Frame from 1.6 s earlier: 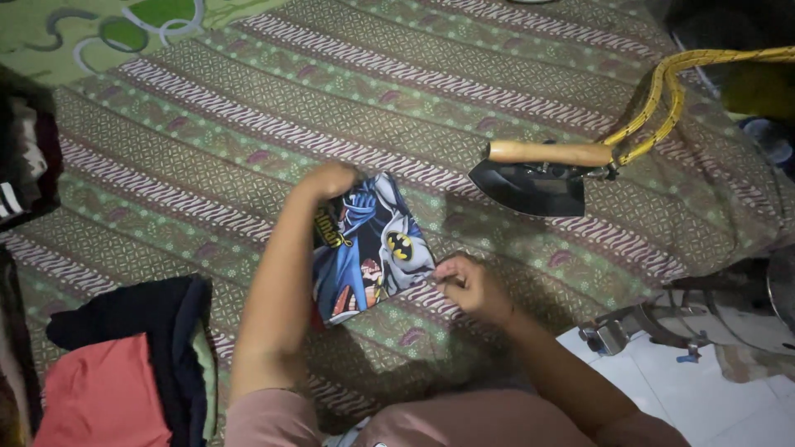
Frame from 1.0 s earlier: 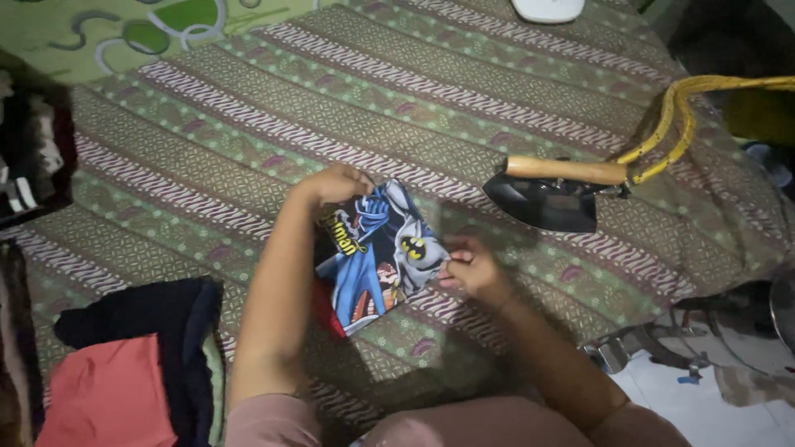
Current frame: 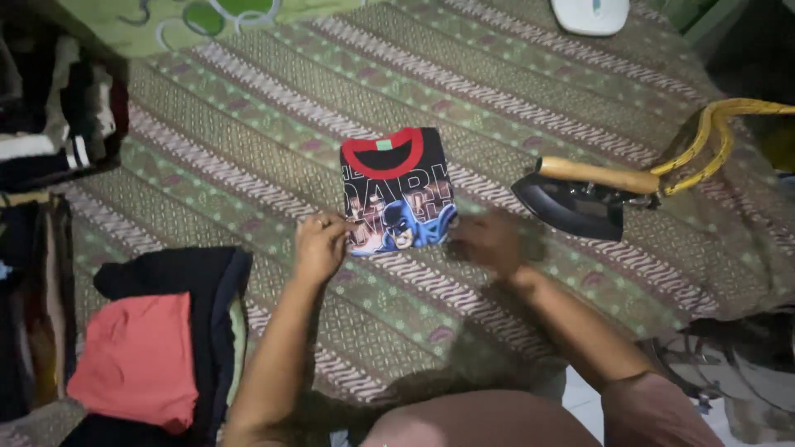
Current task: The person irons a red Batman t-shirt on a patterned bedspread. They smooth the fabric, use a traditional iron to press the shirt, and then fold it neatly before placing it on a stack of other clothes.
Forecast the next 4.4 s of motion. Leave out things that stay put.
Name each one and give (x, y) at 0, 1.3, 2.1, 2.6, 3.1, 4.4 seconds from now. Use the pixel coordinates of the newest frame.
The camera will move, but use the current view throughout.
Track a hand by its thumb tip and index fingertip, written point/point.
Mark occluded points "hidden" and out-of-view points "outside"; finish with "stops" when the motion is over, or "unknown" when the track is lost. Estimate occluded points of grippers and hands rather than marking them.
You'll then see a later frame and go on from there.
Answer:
Batman t-shirt with red collar: (396, 191) (401, 215) (392, 227) stops
black iron with wooden handle: (581, 201) (581, 201) (572, 193) (520, 201) (372, 205) (429, 165)
left hand: (346, 236)/(354, 232) (341, 178)/(338, 176) (371, 284)/(350, 259) (369, 292)/(360, 289) (366, 294)/(359, 293) (366, 286)/(358, 292)
right hand: (457, 245)/(453, 236) (438, 154)/(442, 156) (572, 186)/(573, 160) (528, 178)/(529, 158) (364, 176)/(359, 173) (428, 138)/(423, 129)

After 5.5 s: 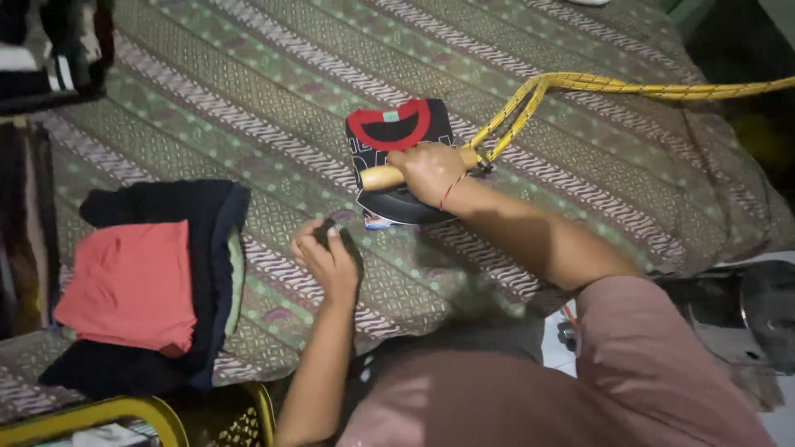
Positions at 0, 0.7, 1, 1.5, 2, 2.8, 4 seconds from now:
Batman t-shirt with red collar: (400, 161) (400, 161) (400, 161) (400, 161) (414, 182) (456, 251) (435, 249)
black iron with wooden handle: (412, 196) (420, 168) (488, 146) (550, 145) stops
left hand: (332, 229)/(323, 224) (370, 236)/(359, 236) (369, 236)/(359, 235) (368, 224)/(357, 229) (362, 236)/(353, 235) (400, 311)/(391, 312) (388, 291)/(374, 274)
right hand: (405, 170)/(402, 166) (433, 145)/(413, 122) (496, 120)/(487, 105) (486, 188)/(493, 181) (473, 218)/(475, 217) (502, 298)/(509, 291) (488, 269)/(488, 249)

